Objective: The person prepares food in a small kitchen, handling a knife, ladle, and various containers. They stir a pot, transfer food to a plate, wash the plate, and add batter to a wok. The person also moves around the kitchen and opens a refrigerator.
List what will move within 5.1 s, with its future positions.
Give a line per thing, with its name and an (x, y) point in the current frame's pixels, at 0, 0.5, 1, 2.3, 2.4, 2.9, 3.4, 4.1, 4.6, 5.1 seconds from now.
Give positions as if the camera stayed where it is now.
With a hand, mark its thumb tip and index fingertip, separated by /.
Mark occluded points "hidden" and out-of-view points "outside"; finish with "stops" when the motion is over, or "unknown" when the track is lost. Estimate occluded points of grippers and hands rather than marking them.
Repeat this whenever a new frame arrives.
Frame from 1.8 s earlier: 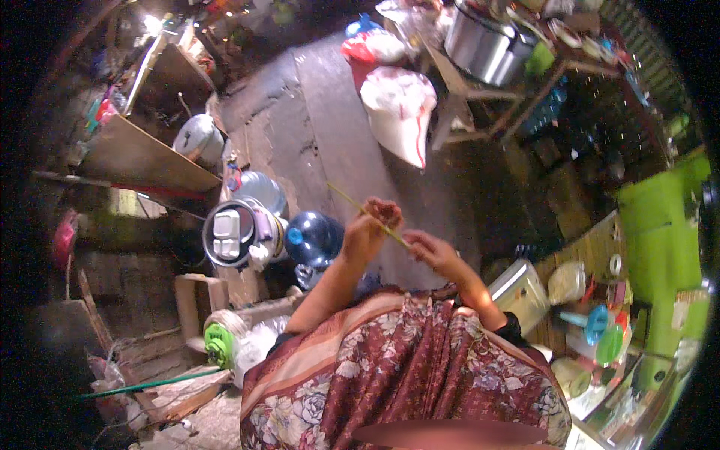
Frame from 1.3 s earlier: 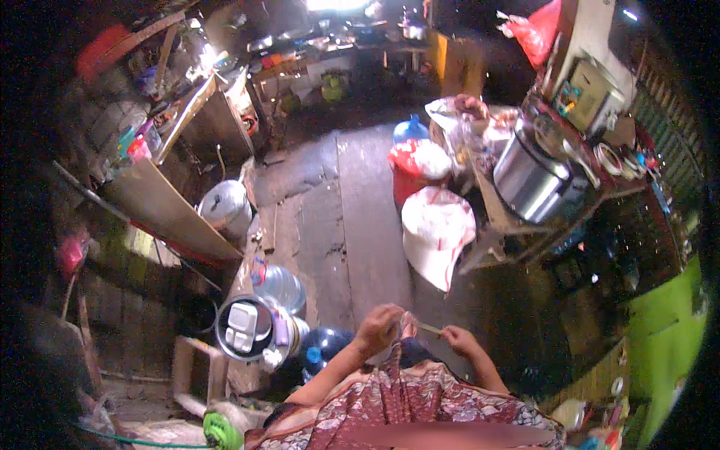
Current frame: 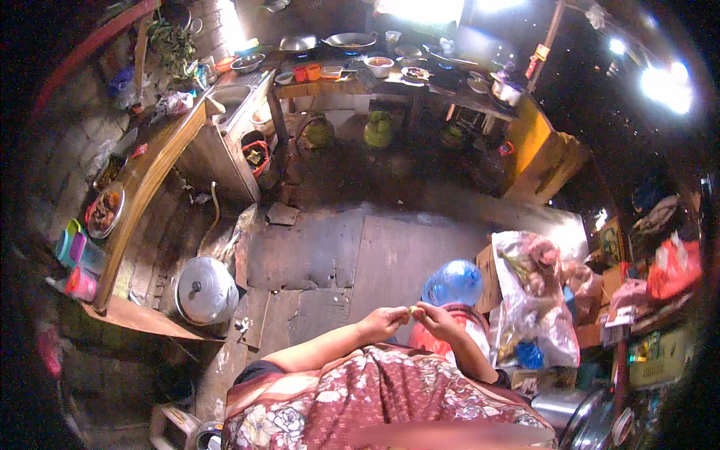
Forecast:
lemongrass stalk: (412, 309) (408, 196) (442, 152) (453, 84) (452, 82) (425, 79) (419, 123) (382, 131) (389, 163) (445, 170)
left hand: (404, 319)/(407, 316) (403, 201)/(403, 202) (443, 152)/(441, 154) (454, 87)/(456, 88) (452, 85)/(455, 85) (427, 80)/(426, 81) (425, 125)/(425, 126) (385, 130)/(384, 133) (387, 158)/(391, 166) (445, 166)/(448, 169)
right hand: (413, 311)/(412, 312) (411, 195)/(413, 194) (453, 153)/(452, 160) (455, 81)/(452, 84) (455, 80)/(453, 84) (450, 70)/(450, 76) (419, 84)/(423, 90) (377, 86)/(382, 96) (339, 81)/(345, 92) (336, 111)/(344, 114)

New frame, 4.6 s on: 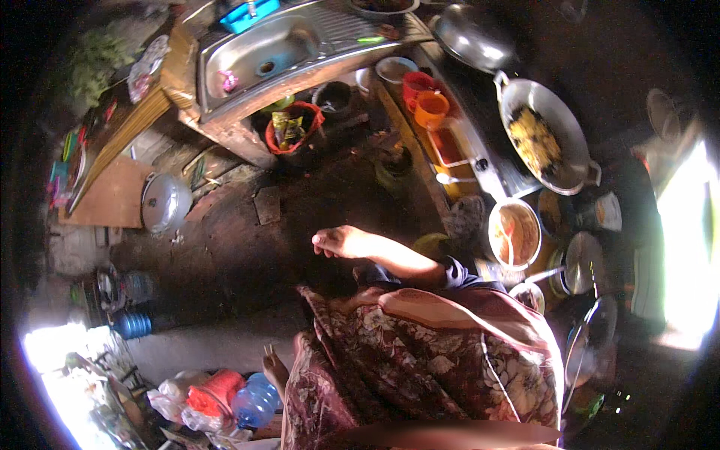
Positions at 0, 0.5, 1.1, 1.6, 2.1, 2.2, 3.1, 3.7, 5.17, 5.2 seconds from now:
lemongrass stalk: (269, 351) (336, 397) (268, 392) (216, 405) hidden hidden hidden (154, 417) hidden hidden
left hand: (271, 349)/(275, 351) (338, 398)/(343, 399) (271, 394)/(273, 393) (217, 407)/(219, 406) (234, 391)/(239, 391) (229, 388)/(235, 388) (164, 390)/(169, 388) (152, 417)/(155, 416) (158, 403)/(159, 399) (160, 405)/(160, 402)
right hand: (312, 239)/(319, 252) (250, 275)/(264, 284) (209, 284)/(212, 281) (217, 253)/(221, 250) (147, 302)/(149, 300) (144, 313)/(146, 311) (115, 313)/(115, 311) (115, 348)/(116, 347) (105, 411)/(104, 413) (108, 415)/(108, 418)

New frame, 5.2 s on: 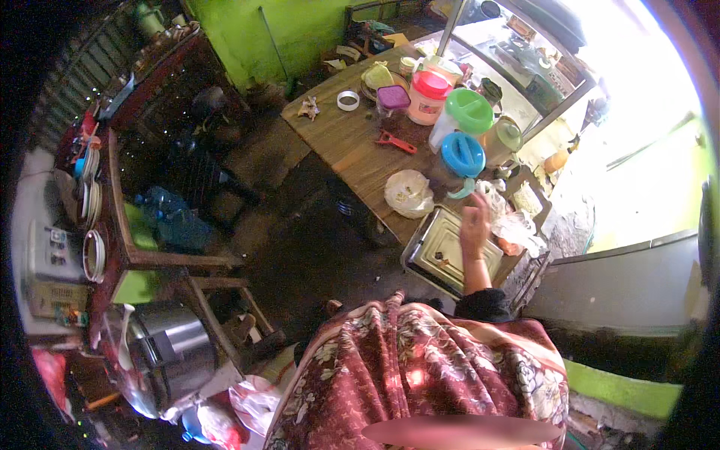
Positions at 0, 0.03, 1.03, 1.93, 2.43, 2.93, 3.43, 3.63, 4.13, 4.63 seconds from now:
lemongrass stalk: hidden hidden hidden (236, 98) (242, 73) (239, 66) (243, 68) (245, 69) (249, 72) (305, 47)
black-handled knife: hidden hidden hidden hidden (478, 76) (483, 85) (500, 95) (491, 95) (471, 53) outside
small plastic bag of dark sauce: hidden hidden hidden hidden hidden (456, 62) (456, 62) (456, 62) (455, 59) (371, 7)
left hand: (297, 365)/(300, 370) (292, 362)/(296, 368) (208, 201)/(212, 204) (236, 98)/(235, 103) (247, 71)/(245, 76) (248, 64)/(246, 70) (245, 66)/(243, 72) (246, 68)/(244, 73) (249, 70)/(246, 76) (304, 45)/(302, 48)
right hand: (474, 210)/(478, 196) (455, 208)/(457, 193) (310, 78)/(308, 76) (332, 77)/(335, 78) (461, 63)/(468, 71) (476, 79)/(481, 89) (494, 95)/(497, 104) (482, 101)/(478, 103) (459, 60)/(461, 64) (374, 6)/(377, 9)

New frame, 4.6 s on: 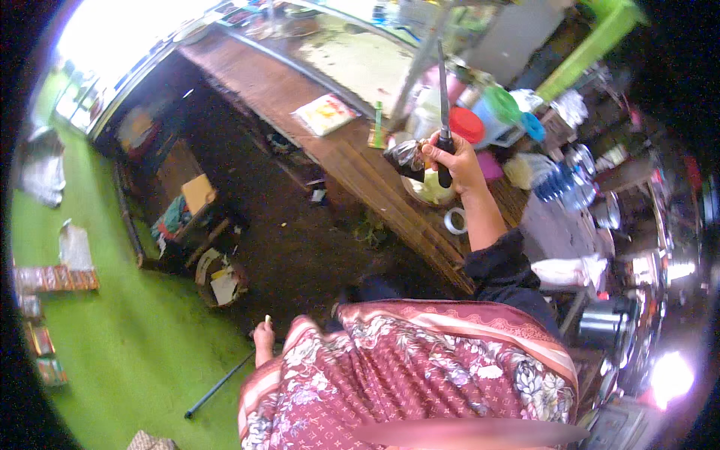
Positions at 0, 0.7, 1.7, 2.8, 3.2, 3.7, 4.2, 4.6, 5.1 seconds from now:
lemongrass stalk: (268, 321) (544, 297) (577, 183) (545, 101) (531, 71) (483, 61) outside outside outside
black-handled knife: (444, 121) (597, 280) (611, 249) (563, 89) (526, 54) (486, 28) (445, 10) outside (464, 1)
small plastic bag of dark sauce: (406, 159) (565, 283) (600, 248) (560, 98) (529, 80) (484, 60) outside outside outside
left hand: (267, 322)/(268, 325) (557, 283)/(555, 276) (580, 188)/(576, 183) (550, 103)/(546, 101) (536, 73)/(526, 64) (484, 60)/(483, 60) outside outside outside
right hand: (426, 149)/(430, 148) (580, 291)/(582, 282) (604, 246)/(606, 249) (561, 97)/(561, 95) (532, 67)/(527, 67) (490, 36)/(486, 37) (446, 17)/(445, 17) outside (460, 4)/(463, 4)

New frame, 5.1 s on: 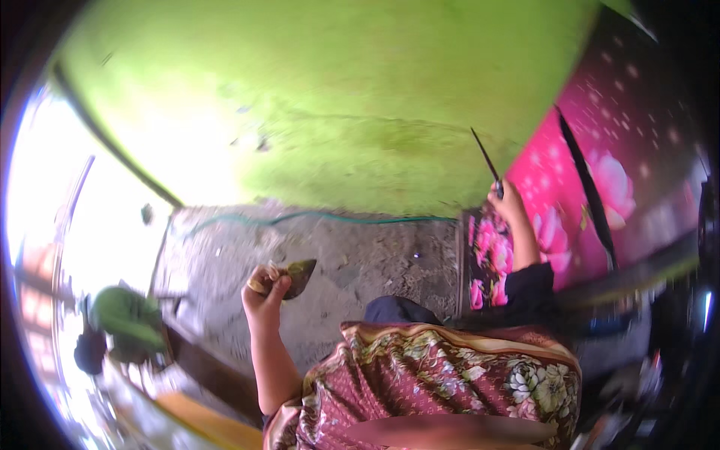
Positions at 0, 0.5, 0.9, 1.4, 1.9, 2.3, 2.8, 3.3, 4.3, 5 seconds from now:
lemongrass stalk: (258, 287) (347, 190) (398, 145) (478, 134) (508, 182) (469, 126) (481, 240) (508, 330) (627, 345) (628, 317)
black-handled knife: (491, 169) (553, 141) (564, 156) (527, 251) (529, 263) (515, 212) (475, 343) (484, 434) (615, 394) (643, 380)
small plastic bag of dark sauce: (296, 277) (370, 201) (409, 158) (493, 143) (503, 195) hidden hidden hidden hidden hidden
pink floral refrigerator door: (534, 219) (538, 205) (535, 201) (517, 260) (515, 281) (516, 236) (545, 243) (545, 243) hidden hidden
left hand: (288, 279)/(280, 274) (365, 198)/(361, 195) (409, 157)/(406, 154) (492, 134)/(489, 136) (508, 184)/(514, 187) (478, 135)/(481, 136) (483, 251)/(485, 250) (507, 333)/(510, 329) (627, 356)/(626, 357) (629, 317)/(628, 316)
right hand: (491, 194)/(497, 186) (560, 168)/(562, 160) (562, 177)/(568, 170) (511, 230)/(528, 240) (503, 241)/(507, 248) (500, 195)/(524, 209) (466, 337)/(473, 342) (485, 429)/(488, 431) (614, 390)/(611, 390) (643, 376)/(640, 377)

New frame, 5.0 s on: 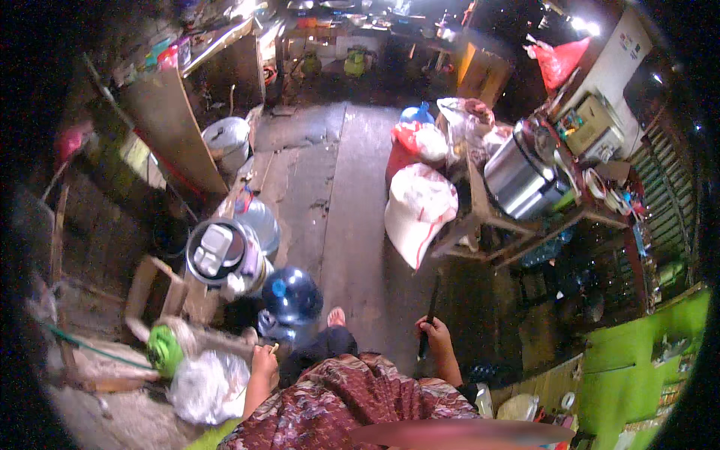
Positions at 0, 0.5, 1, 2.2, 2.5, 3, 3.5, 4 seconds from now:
lemongrass stalk: (272, 350) (344, 113) (348, 79) (348, 57) (319, 78) (390, 24) (406, 16) (402, 12)
black-handled knife: (430, 315) (476, 254) (398, 77) (438, 62) (444, 80) (422, 37) (417, 21) (402, 11)
thin lemongrass outer leaf: hidden hidden (367, 74) (420, 57) (451, 74) hidden hidden hidden
left hand: (272, 350)/(271, 346) (320, 114)/(318, 117) (334, 76)/(330, 79) (350, 56)/(348, 58) (320, 76)/(319, 79) (385, 19)/(384, 19) (400, 15)/(398, 15) (400, 12)/(400, 13)
right hand: (420, 321)/(418, 322) (470, 248)/(470, 256) (389, 79)/(388, 79) (435, 60)/(434, 62) (448, 73)/(448, 73) (418, 35)/(420, 38) (415, 21)/(416, 20) (405, 13)/(403, 11)

